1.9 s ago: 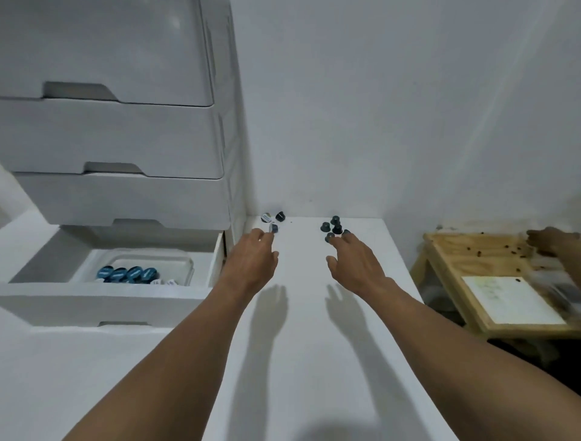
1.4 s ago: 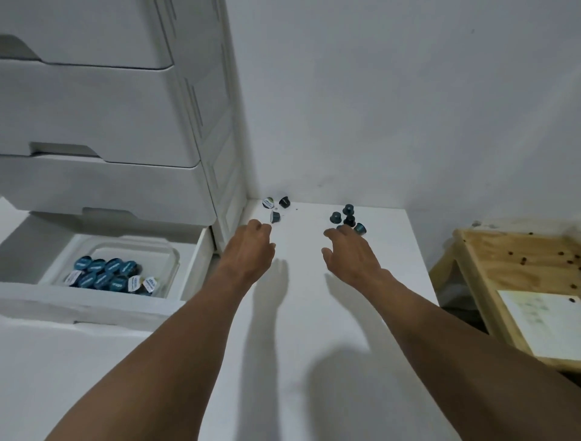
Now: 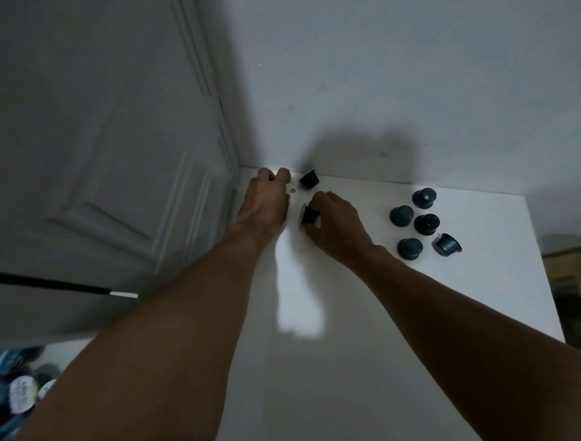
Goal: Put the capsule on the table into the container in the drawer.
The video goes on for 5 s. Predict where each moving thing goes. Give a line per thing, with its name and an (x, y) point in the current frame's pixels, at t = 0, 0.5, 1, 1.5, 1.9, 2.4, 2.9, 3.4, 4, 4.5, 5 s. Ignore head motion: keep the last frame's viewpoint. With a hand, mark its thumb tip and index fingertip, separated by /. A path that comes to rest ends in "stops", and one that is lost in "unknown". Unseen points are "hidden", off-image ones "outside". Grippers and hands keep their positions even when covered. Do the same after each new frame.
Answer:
white-lidded coffee capsule: (273, 176) (332, 240) hidden hidden hidden hidden outside outside (24, 346) (27, 348) (29, 363)
white-lidded coffee capsule: (310, 216) (392, 254) outside hidden hidden hidden outside (25, 361) (53, 351) (53, 350) (57, 359)
left hand: (282, 189)/(284, 177) (330, 249)/(329, 207) unknown
right hand: (309, 221)/(315, 215) (393, 272)/(389, 235) outside unknown

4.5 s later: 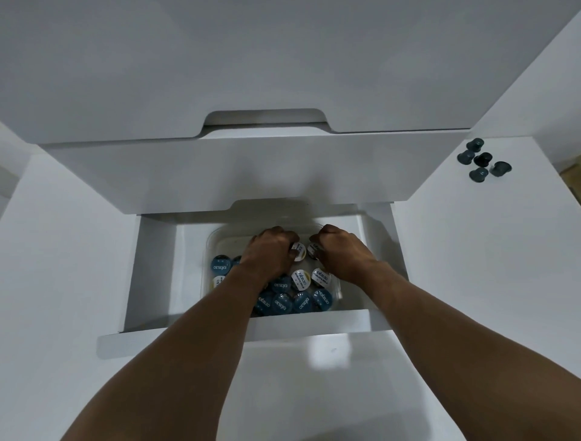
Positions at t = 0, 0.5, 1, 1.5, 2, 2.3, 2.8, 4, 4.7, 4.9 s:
dark teal capsule with white lid: (478, 175) (478, 175) (478, 175) (478, 175) (478, 175) (478, 175) (478, 175) (480, 175) (461, 181) (469, 174)
dark teal capsule with blue lid: (501, 168) (501, 168) (501, 168) (501, 168) (501, 168) (501, 168) (501, 168) (499, 170) (480, 176) (494, 168)
left hand: (295, 250)/(296, 240) (301, 258)/(302, 246) (299, 258)/(298, 237) (295, 256)/(280, 240) (360, 341)/(343, 318) (509, 409)/(478, 366) outside (524, 174)/(511, 167) (485, 170)/(481, 172) (499, 161)/(492, 158)
right hand: (318, 250)/(314, 248) (319, 256)/(314, 252) (321, 254)/(316, 244) (348, 241)/(350, 225) (490, 309)/(487, 272) outside outside (536, 175)/(525, 167) (505, 171)/(494, 162) (524, 165)/(513, 159)

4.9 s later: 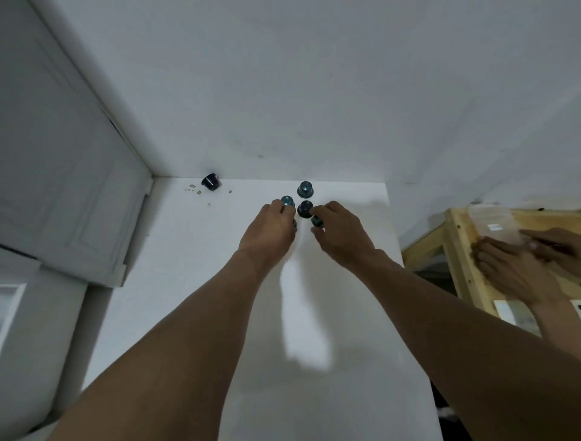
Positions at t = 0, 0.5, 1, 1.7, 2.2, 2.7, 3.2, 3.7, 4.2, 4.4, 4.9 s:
dark teal capsule with white lid: (294, 224) (248, 250) outside outside outside outside outside hidden hidden hidden hidden
dark teal capsule with blue lid: (317, 221) (301, 239) outside outside outside outside outside outside outside outside outside
left hand: (287, 218)/(287, 213) (222, 285)/(222, 271) outside unknown
right hand: (317, 226)/(311, 216) (301, 279)/(290, 250) outside outside outside outside outside outside outside outside outside

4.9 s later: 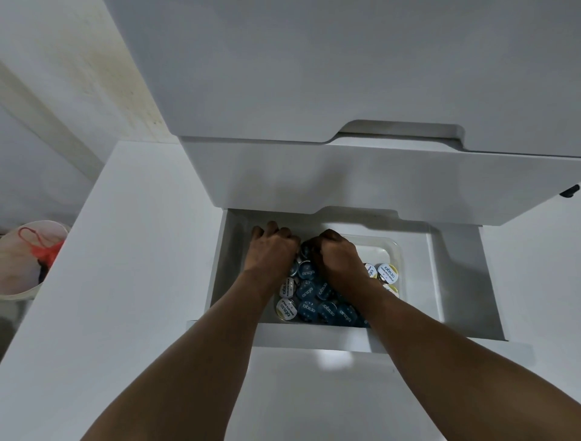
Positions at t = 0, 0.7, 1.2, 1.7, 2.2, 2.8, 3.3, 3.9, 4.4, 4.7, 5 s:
black capsule with blue lid: (475, 165) (475, 165) (475, 165) (475, 165) (475, 165) (475, 165) (475, 165) hidden hidden hidden outside
dark teal capsule with blue lid: (548, 185) (548, 185) (548, 185) (548, 185) (548, 185) (548, 185) (548, 185) (536, 185) (526, 186) (562, 183) outside
left hand: (291, 255)/(293, 242) (311, 258)/(306, 245) (398, 290)/(374, 256) outside/(575, 421) outside outside (570, 183)/(553, 165) (498, 170)/(488, 161) (498, 177)/(492, 175) (543, 182)/(536, 182) outside
right hand: (314, 248)/(307, 245) (347, 255)/(349, 240) (462, 274)/(461, 238) outside outside outside outside (548, 185)/(548, 180) (547, 189)/(539, 183) outside/(572, 178) outside

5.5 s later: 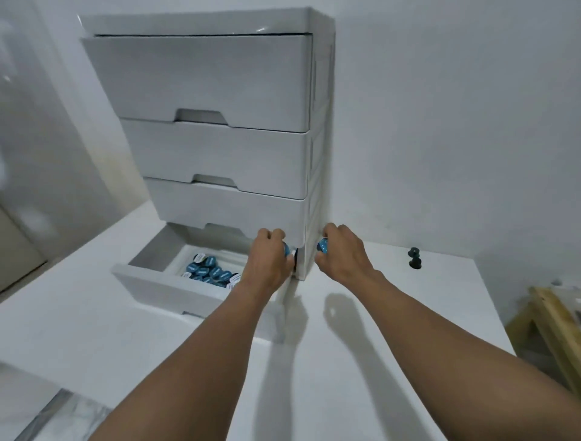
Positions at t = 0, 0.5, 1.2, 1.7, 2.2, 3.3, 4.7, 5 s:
black capsule with blue lid: (285, 249) (176, 249) (189, 250) (217, 257) (223, 262) (224, 266) hidden hidden
dark teal capsule with blue lid: (322, 245) (218, 250) (216, 253) (227, 259) (229, 262) (228, 264) hidden hidden
left hand: (289, 254)/(282, 233) (170, 253)/(174, 239) (182, 251)/(188, 236) (209, 258)/(216, 249) (217, 259)/(223, 250) (217, 261)/(224, 259) (227, 261)/(230, 247) (316, 265)/(310, 250)
right hand: (323, 251)/(327, 241) (220, 258)/(219, 246) (213, 259)/(216, 248) (223, 262)/(228, 255) (228, 265)/(230, 263) (230, 261)/(230, 264) (291, 279)/(312, 262) (385, 291)/(400, 275)

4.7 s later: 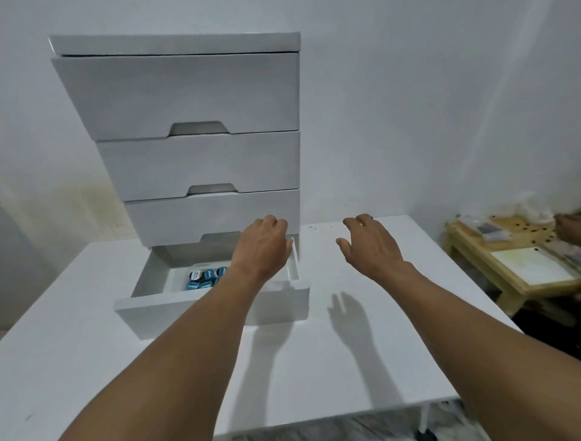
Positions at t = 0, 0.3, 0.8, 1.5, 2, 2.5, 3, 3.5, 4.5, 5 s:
dark teal capsule with white lid: (369, 220) (369, 220) (369, 220) (369, 220) (369, 220) (371, 220) (374, 214) (392, 214) (254, 255) (211, 252)
black capsule with blue lid: (374, 227) (374, 227) (374, 227) (374, 227) (372, 227) (378, 227) (387, 218) (408, 214) (294, 247) (247, 241)
left hand: (288, 237)/(281, 228) (353, 222)/(341, 215) (400, 221)/(389, 217) (368, 210)/(362, 208) (363, 215)/(359, 213) (370, 220)/(368, 217) (371, 215)/(374, 211) (392, 219)/(393, 209) (263, 254)/(248, 249) (217, 256)/(205, 244)
right hand: (341, 237)/(347, 222) (403, 226)/(405, 215) (444, 219)/(441, 208) (396, 220)/(394, 216) (375, 222)/(372, 220) (381, 223)/(380, 224) (390, 215)/(385, 210) (414, 217)/(406, 208) (297, 250)/(298, 242) (246, 248)/(246, 236)

